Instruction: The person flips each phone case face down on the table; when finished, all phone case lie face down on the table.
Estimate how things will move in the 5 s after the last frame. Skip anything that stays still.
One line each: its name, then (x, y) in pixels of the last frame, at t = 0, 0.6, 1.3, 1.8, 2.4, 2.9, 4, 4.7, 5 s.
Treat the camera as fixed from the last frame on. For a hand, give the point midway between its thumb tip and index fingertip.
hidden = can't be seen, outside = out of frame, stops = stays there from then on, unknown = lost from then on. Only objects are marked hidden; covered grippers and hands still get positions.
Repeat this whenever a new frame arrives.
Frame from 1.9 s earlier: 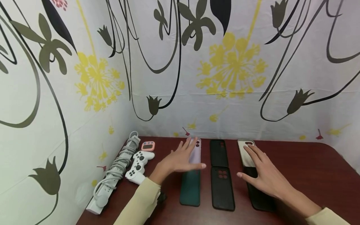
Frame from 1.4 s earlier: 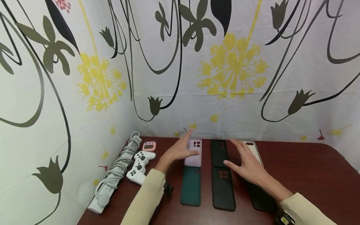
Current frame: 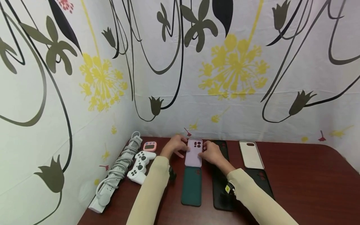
left hand: (192, 145) (191, 146) (189, 143) (188, 141) (192, 139) (194, 139) (200, 147) (193, 146) (192, 146)
right hand: (204, 151) (206, 153) (203, 152) (198, 149) (195, 150) (195, 148) (201, 146) (202, 148) (204, 149)

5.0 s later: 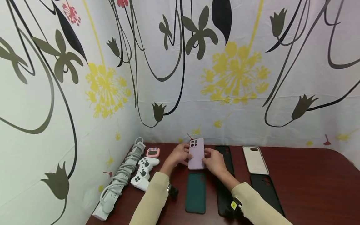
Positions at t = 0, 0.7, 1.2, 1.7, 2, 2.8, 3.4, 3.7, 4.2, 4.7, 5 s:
black phone case: (225, 158) (225, 158) (225, 158) (225, 158) (225, 158) (225, 158) (225, 158) (225, 158) (222, 158) (219, 158) (218, 158)
left hand: (195, 151) (193, 153) (193, 154) (193, 154) (193, 154) (202, 146) (214, 149) (217, 151) (220, 159) (216, 152) (216, 152)
right hand: (207, 154) (205, 160) (206, 163) (204, 161) (209, 157) (225, 152) (229, 154) (232, 155) (234, 157) (230, 157) (228, 156)

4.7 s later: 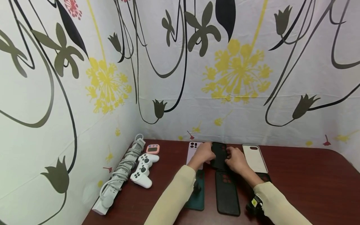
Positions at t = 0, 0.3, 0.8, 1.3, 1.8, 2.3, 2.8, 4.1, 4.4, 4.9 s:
black phone case: (219, 156) (218, 156) (217, 154) (219, 154) (221, 154) (224, 154) (226, 153) (224, 151) (223, 152) (223, 154)
left hand: (216, 151) (216, 150) (216, 149) (221, 147) (223, 147) (225, 151) (229, 151) (222, 149) stops
right hand: (230, 155) (228, 155) (224, 151) (224, 148) (225, 148) (227, 148) (230, 148) (234, 146) (234, 148) (232, 152)

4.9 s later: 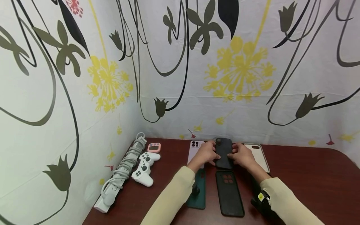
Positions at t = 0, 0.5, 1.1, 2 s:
right hand: (234, 151) (232, 153) (232, 154) (249, 148)

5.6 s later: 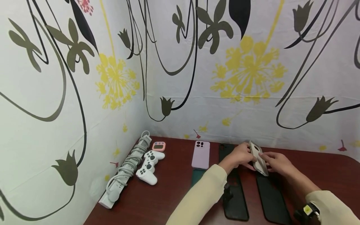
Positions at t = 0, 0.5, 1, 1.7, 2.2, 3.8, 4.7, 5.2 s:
cream and gray phone case: (258, 159) (258, 158) (262, 158) (265, 158) (267, 158) (264, 158) (262, 161) (262, 161)
left hand: (259, 154) (261, 153) (266, 153) (271, 157) (272, 157) (259, 154) (256, 157) unknown
right hand: (266, 153) (264, 151) (264, 152) (270, 148) (275, 148) (276, 153) (273, 158) (273, 159)

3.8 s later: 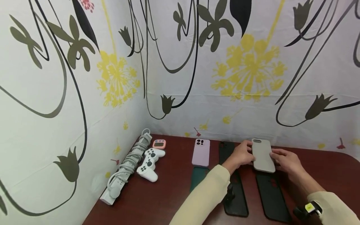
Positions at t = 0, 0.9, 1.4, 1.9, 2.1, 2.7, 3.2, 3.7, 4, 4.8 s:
dark green phone case: (197, 181) (197, 181) (197, 181) (197, 181) (197, 181) (197, 181) (197, 181) (197, 181) (195, 188) (192, 185)
right hand: (275, 151) (273, 156) (272, 156) (272, 154) (268, 150) (231, 158) (217, 167) (210, 175) stops

